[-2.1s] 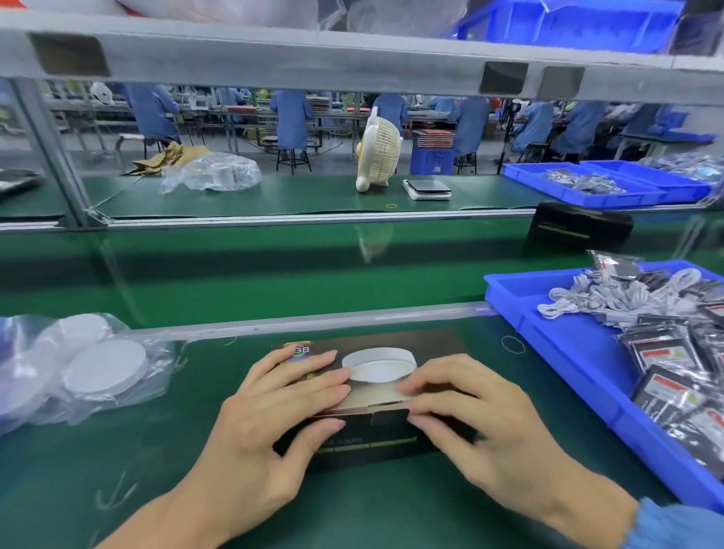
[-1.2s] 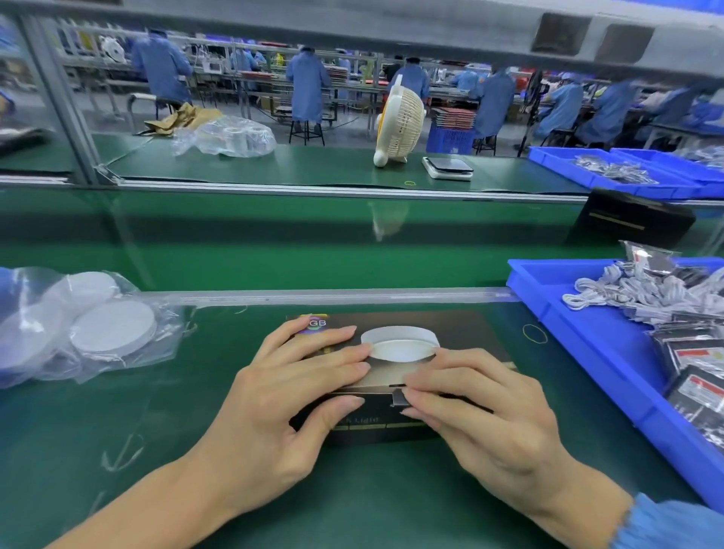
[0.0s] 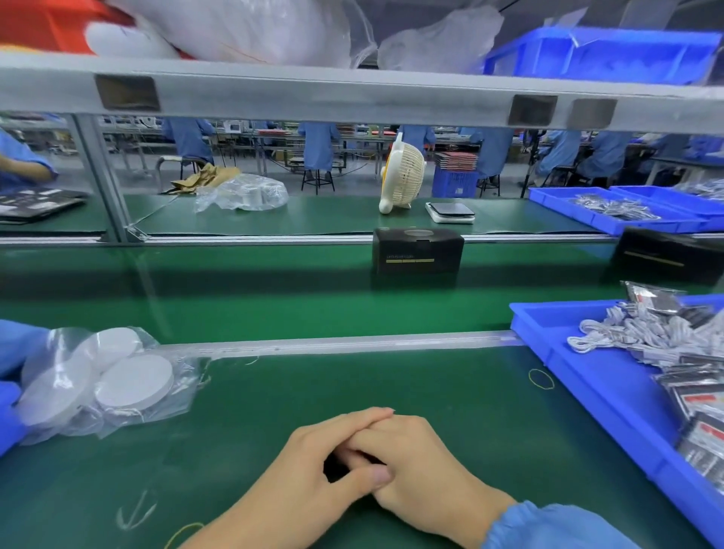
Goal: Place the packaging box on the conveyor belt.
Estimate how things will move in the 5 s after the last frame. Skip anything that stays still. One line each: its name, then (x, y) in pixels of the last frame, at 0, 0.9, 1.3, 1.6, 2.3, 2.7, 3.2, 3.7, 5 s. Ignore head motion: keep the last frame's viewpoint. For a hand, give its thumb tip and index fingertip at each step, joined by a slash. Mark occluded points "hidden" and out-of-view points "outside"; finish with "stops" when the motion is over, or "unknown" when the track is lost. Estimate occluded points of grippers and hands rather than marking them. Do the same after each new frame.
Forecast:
yellow rubber band: (541, 378) (541, 378) (494, 390) (457, 399) (366, 423) (341, 426) (345, 429) (350, 432) (349, 439)
left hand: (389, 472)/(399, 403) (285, 364)/(336, 368) (296, 373)/(333, 368) (297, 369)/(337, 365) (344, 421)/(352, 408) (339, 427)/(339, 383) (394, 482)/(359, 447) (337, 420)/(358, 384) (373, 475)/(338, 352)
right hand: (360, 452)/(347, 463) (355, 420)/(327, 370) (540, 383)/(525, 377) (538, 370)/(524, 364) (387, 423)/(382, 422) (357, 463)/(342, 464) (351, 451)/(335, 449) (324, 463)/(347, 479) (340, 435)/(330, 389)

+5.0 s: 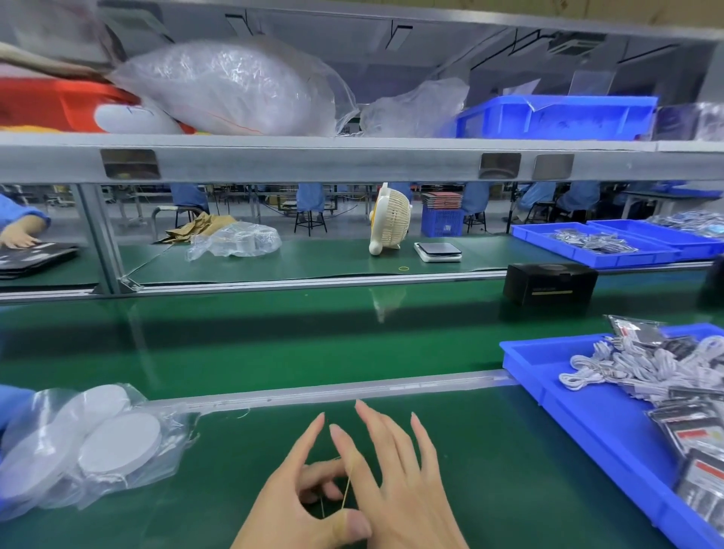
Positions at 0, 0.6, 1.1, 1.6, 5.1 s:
left hand: (367, 539)/(330, 403) (379, 523)/(338, 412) (368, 538)/(321, 403) (364, 535)/(324, 402) unknown
right hand: (334, 494)/(322, 443) (355, 464)/(348, 465) (346, 546)/(350, 477) (306, 512)/(300, 489) unknown

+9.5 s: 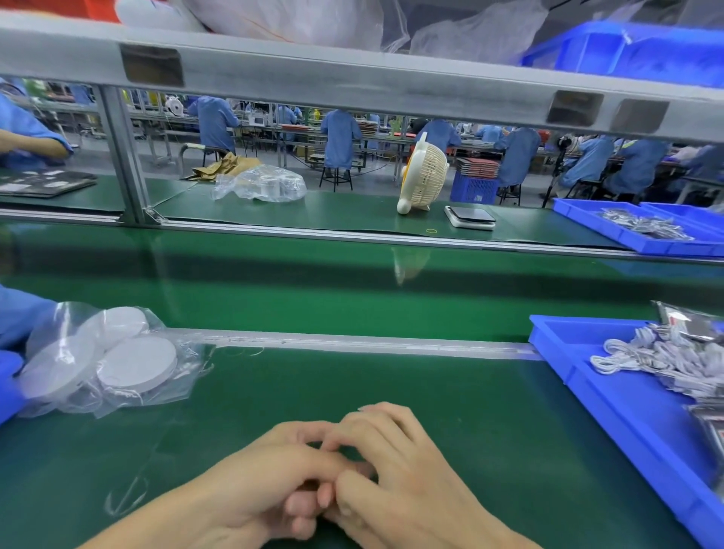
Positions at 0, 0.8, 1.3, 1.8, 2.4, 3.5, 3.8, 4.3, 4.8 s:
yellow rubber band: hidden hidden hidden hidden (346, 455) (345, 464) (345, 466) (344, 442) (339, 430)
left hand: (351, 502)/(362, 477) (364, 435)/(367, 473) (337, 442)/(345, 444) (331, 446)/(347, 443) (328, 444)/(345, 429) (342, 462)/(359, 446) (336, 446)/(346, 431) (342, 413)/(334, 417) (336, 385)/(347, 407)
right hand: (341, 479)/(314, 453) (361, 476)/(359, 474) (361, 469)/(364, 478) (344, 499)/(358, 483) (347, 483)/(358, 493) (347, 484)/(364, 499) (352, 496)/(356, 502) (350, 507)/(343, 475) (356, 496)/(339, 457)

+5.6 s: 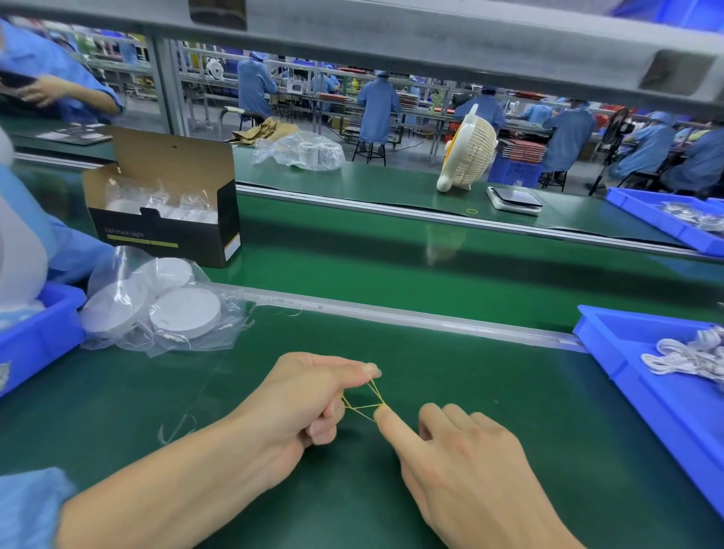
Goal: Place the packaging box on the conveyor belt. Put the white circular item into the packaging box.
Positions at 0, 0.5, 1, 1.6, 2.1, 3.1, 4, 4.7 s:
yellow rubber band: (366, 401) (371, 396) (379, 387) (386, 380) (388, 396) (399, 391) hidden hidden
open black box of puck lights: (165, 204) (165, 204) (165, 204) (165, 204) (165, 204) (165, 204) (348, 231) (458, 341)
left hand: (375, 372)/(380, 378) (381, 364)/(371, 349) (383, 353)/(368, 368) (397, 349)/(384, 369) (387, 336)/(396, 391) (414, 367)/(406, 389) (260, 284)/(261, 251) (463, 418)/(463, 317)
right hand: (432, 506)/(394, 440) (422, 499)/(389, 435) (411, 489)/(391, 432) (414, 468)/(397, 408) (447, 461)/(406, 398) (401, 429)/(387, 407) (374, 253)/(372, 225) (508, 393)/(494, 387)

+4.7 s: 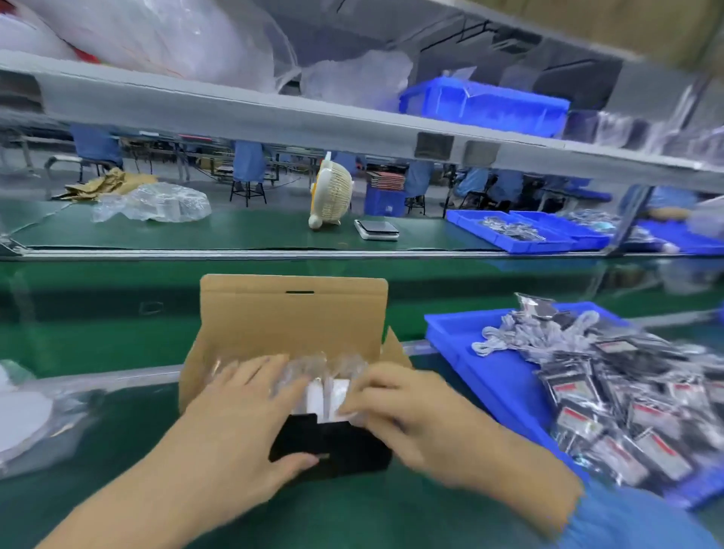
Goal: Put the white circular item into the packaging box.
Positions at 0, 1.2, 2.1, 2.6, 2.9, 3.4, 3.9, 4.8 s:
open black box of puck lights: (296, 385) (304, 383) (325, 388) (313, 379) (310, 379) (321, 388) (324, 392) (314, 379)
black plastic-wrapped packet: hidden hidden hidden (540, 393) (535, 352) (290, 354) (340, 346) hidden
left hand: (326, 447)/(318, 355) (266, 519)/(274, 447) (296, 385)/(281, 365) (328, 446)/(310, 364) (327, 445)/(316, 362) (333, 454)/(321, 381) (269, 361)/(291, 343) (265, 371)/(281, 370)
right hand: (355, 414)/(343, 411) (264, 360)/(255, 349) (394, 322)/(384, 321) (530, 394)/(528, 374) (525, 341)/(534, 326) (315, 351)/(320, 337) (368, 324)/(341, 325) (372, 358)/(358, 364)

